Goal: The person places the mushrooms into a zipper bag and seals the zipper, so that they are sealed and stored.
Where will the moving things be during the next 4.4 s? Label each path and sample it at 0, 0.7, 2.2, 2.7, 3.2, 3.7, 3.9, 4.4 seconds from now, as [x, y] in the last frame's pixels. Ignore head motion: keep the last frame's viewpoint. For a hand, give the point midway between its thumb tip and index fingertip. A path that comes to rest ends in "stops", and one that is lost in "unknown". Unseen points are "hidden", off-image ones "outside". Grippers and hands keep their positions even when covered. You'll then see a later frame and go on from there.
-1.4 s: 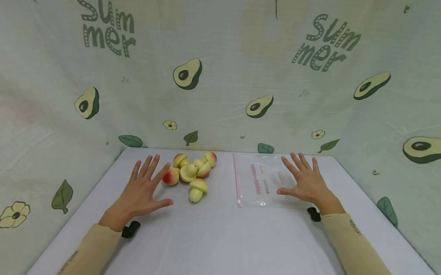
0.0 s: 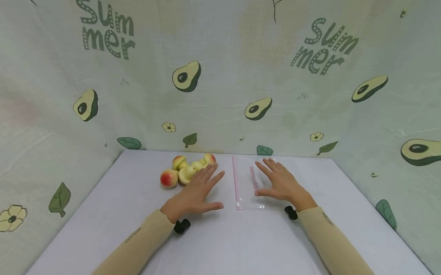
right hand: [259, 180] [252, 179] [243, 177] [243, 179] [242, 178] [244, 180] [246, 181] [253, 181]

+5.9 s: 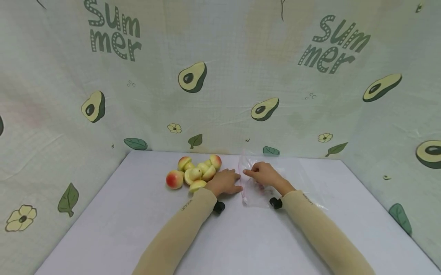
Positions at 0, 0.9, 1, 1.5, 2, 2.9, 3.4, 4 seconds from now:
right hand: [250, 177] [250, 175] [250, 175] [256, 174] [262, 176] [256, 173] [255, 173] [253, 176]

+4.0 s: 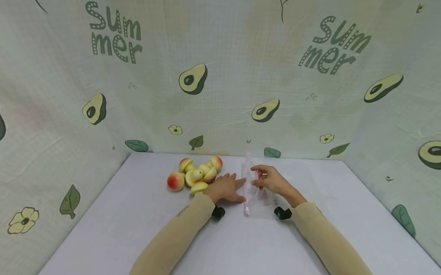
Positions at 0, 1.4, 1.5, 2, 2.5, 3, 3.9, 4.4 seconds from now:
clear zipper bag with pink seal: [280, 186] [283, 191] stops
left hand: [247, 191] [249, 193] [249, 193] [250, 194] [235, 194] [216, 191] [207, 195] [205, 196]

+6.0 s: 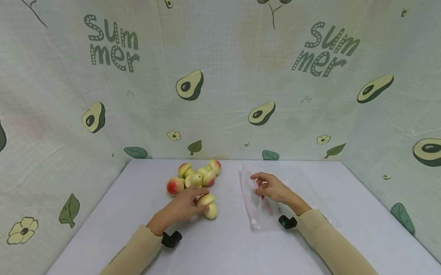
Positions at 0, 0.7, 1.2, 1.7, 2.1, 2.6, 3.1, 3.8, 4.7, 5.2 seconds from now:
yellow mushroom with red-tipped cap: [208, 206] [211, 210] [212, 211] [213, 211] [212, 205] [223, 193] [236, 187] [242, 185] [245, 186] [247, 185]
left hand: [209, 203] [210, 207] [212, 212] [214, 213] [214, 206] [225, 194] [238, 188] [245, 186] stops

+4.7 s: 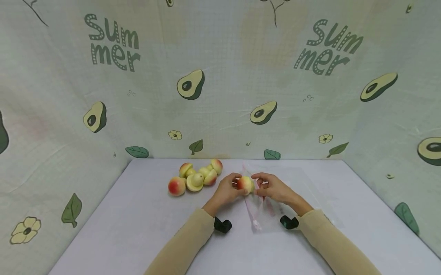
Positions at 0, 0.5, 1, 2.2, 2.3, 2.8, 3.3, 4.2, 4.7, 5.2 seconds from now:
left hand: [246, 186] [249, 186] [251, 186] [252, 185] [252, 185] [245, 191] [237, 190] [214, 174] [209, 175] [209, 178]

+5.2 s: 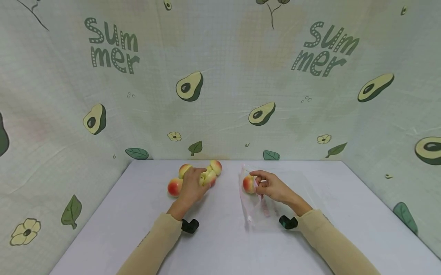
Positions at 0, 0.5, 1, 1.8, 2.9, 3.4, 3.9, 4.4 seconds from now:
yellow mushroom with red-tipped cap: [202, 180] [202, 179] [201, 181] [197, 186] [200, 193] [214, 193] [222, 187] [230, 183]
left hand: [208, 179] [202, 180] [201, 181] [198, 183] [198, 191] [211, 192] [218, 187] [224, 185]

